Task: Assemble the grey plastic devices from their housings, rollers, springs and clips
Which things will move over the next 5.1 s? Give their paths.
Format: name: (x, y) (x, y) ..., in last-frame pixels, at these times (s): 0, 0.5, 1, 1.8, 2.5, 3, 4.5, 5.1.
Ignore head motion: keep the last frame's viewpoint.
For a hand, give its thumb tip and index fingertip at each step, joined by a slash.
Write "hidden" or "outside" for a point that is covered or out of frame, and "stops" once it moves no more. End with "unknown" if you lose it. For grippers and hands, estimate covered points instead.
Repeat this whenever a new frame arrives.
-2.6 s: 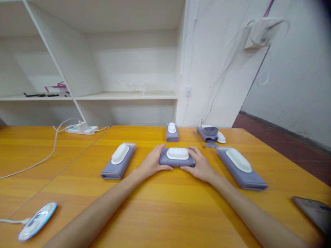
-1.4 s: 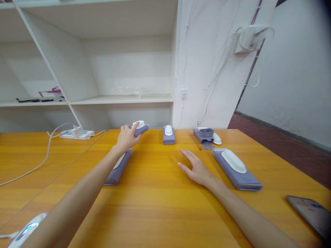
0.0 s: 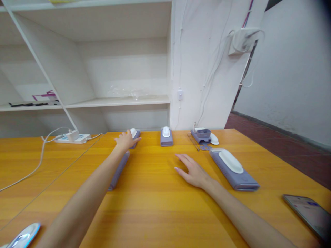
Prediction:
grey plastic housing: (201, 138) (201, 138) (201, 138) (201, 138) (201, 138) (197, 135) (175, 158) (174, 158)
grey oval end cap: (204, 132) (204, 132) (200, 132) (198, 129) (163, 162) (160, 159) (148, 155) (148, 155)
white roller: hidden hidden hidden hidden hidden (154, 157) (138, 160) (138, 156)
left hand: (140, 138)/(129, 133) (124, 165)/(117, 153) (146, 159)/(140, 146) (174, 178)/(173, 167) (165, 169)/(165, 152) (161, 165)/(161, 160) (141, 155)/(142, 151) (139, 149)/(139, 144)
right hand: (178, 168)/(175, 155) (192, 143)/(195, 133) (195, 131)/(204, 125) (192, 130)/(195, 127) (165, 160)/(162, 149) (197, 139)/(201, 135) (179, 169)/(177, 158) (177, 169)/(176, 159)

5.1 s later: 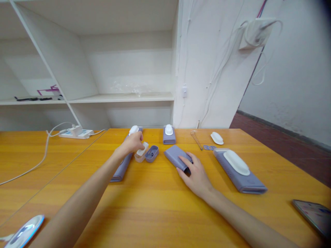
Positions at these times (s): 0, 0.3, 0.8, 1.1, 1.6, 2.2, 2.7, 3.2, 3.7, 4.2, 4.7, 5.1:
grey plastic housing: (177, 157) (168, 160) (173, 157) (173, 157) (172, 158) (174, 159) stops
white roller: (140, 153) (158, 146) (197, 152) (195, 153) (191, 155) (189, 156) (189, 157) (188, 157) (188, 159) stops
left hand: (141, 147)/(141, 142) (157, 146)/(155, 135) (182, 167)/(178, 158) (168, 166)/(176, 158) (173, 167)/(169, 156) (173, 170)/(172, 157) (173, 171)/(171, 155) (173, 170)/(170, 154) (175, 175)/(171, 153) (176, 173)/(170, 151) stops
right hand: (180, 169)/(179, 158) (177, 173)/(180, 154) (195, 152)/(200, 144) (195, 151)/(199, 147) (190, 155)/(193, 147) (189, 157)/(190, 147) (189, 158)/(187, 148) (182, 166)/(186, 148) (183, 169)/(186, 150) (181, 171)/(184, 150) (181, 172)/(182, 153) (182, 168)/(185, 152)

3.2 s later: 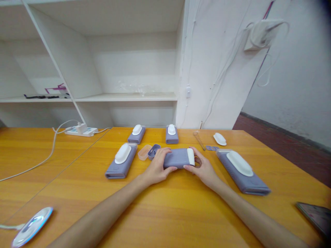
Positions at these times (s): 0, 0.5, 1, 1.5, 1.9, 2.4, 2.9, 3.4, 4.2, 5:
left hand: (176, 169)/(173, 153) (179, 173)/(174, 152) (179, 171)/(173, 150) (179, 170)/(175, 151) (179, 169)/(174, 150) (177, 169)/(174, 150) (167, 163)/(171, 148) (171, 164)/(170, 148) (179, 169)/(171, 152) (145, 156)/(146, 154)
right hand: (185, 165)/(189, 148) (186, 168)/(189, 150) (184, 170)/(187, 150) (184, 171)/(185, 152) (186, 167)/(188, 151) (189, 157)/(184, 154) (191, 158)/(190, 158) (201, 154)/(200, 152) stops

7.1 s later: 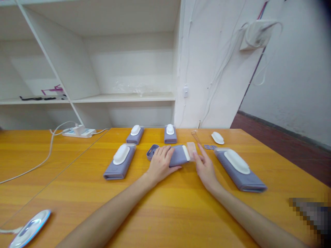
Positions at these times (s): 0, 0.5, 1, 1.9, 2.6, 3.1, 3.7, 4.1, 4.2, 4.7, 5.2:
translucent plastic cap: (192, 151) (190, 152) (189, 153) (184, 154) (186, 156) (182, 153) (182, 153) (181, 153) (181, 153) (181, 153) (188, 152)
white oval brush attachment: (218, 138) (218, 138) (218, 138) (218, 138) (218, 138) (218, 138) (218, 138) (218, 138) (218, 138) (214, 137) (193, 133)
long metal coil spring: (197, 138) (197, 138) (197, 138) (197, 138) (197, 138) (197, 138) (190, 138) (188, 139) stops
left hand: (181, 168)/(176, 149) (181, 168)/(176, 150) (180, 168)/(175, 149) (178, 168)/(173, 150) (181, 170)/(176, 154) (177, 164)/(172, 150) (177, 164)/(171, 150) (177, 164)/(171, 151) (176, 164)/(171, 151) (176, 163)/(169, 149) (180, 160)/(173, 150)

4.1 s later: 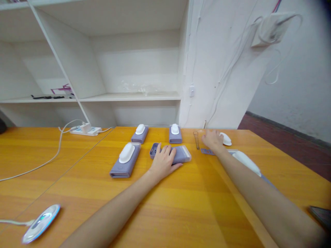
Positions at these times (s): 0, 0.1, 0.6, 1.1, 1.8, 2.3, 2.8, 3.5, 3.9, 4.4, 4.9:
grey plastic housing: (178, 155) (178, 155) (177, 155) (184, 157) (179, 172) (178, 170) (176, 169) (181, 166) (181, 166) (170, 165) (176, 165)
translucent plastic cap: (188, 154) (188, 154) (188, 154) (195, 154) hidden hidden hidden hidden hidden (175, 150) (173, 150)
white oval brush attachment: (226, 139) (226, 139) (222, 138) (201, 134) (184, 156) (178, 163) (175, 161) (180, 157) (181, 158) (169, 160) (175, 161)
left hand: (183, 165)/(177, 151) (183, 165)/(177, 151) (182, 164)/(175, 150) (187, 161)/(179, 150) (176, 151)/(176, 152) (177, 180)/(176, 148) (175, 179)/(175, 147) (174, 172)/(173, 154) (178, 172)/(174, 153) (171, 170)/(165, 155) (184, 186)/(180, 163)
right hand: (205, 135)/(207, 134) (208, 135)/(211, 133) (216, 138)/(218, 135) (201, 127)/(202, 124) (183, 159)/(180, 150) (176, 168)/(170, 156) (173, 166)/(169, 155) (183, 169)/(183, 151) (182, 171)/(187, 148) (194, 161)/(193, 147) (197, 158)/(198, 152)

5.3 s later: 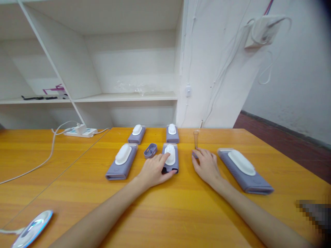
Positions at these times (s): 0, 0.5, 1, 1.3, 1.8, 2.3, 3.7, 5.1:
grey plastic housing: (170, 159) (169, 159) (170, 158) (169, 156) (171, 149) stops
translucent plastic cap: (170, 145) (170, 145) (170, 145) (173, 145) (184, 147) stops
white oval brush attachment: (170, 154) (169, 155) (169, 153) (168, 151) (169, 145) stops
long metal coil spring: (196, 140) (195, 138) (190, 142) (193, 155) (188, 162) (203, 154) (204, 166) (203, 164)
flat grey plastic clip: (197, 155) (196, 157) (196, 157) (197, 159) (173, 178) (174, 173) (178, 161) (182, 170)
left hand: (174, 172)/(170, 155) (186, 198)/(181, 188) (182, 180)/(177, 164) (173, 170)/(170, 163) (173, 169)/(172, 162) (182, 179)/(172, 166) (182, 163)/(182, 162) (181, 162)/(179, 161)
right hand: (194, 157)/(192, 152) (192, 142)/(193, 138) (194, 142)/(192, 135) (193, 158)/(195, 149) (183, 168)/(189, 159) (195, 153)/(192, 155) (185, 164)/(183, 159) (185, 165)/(185, 159)

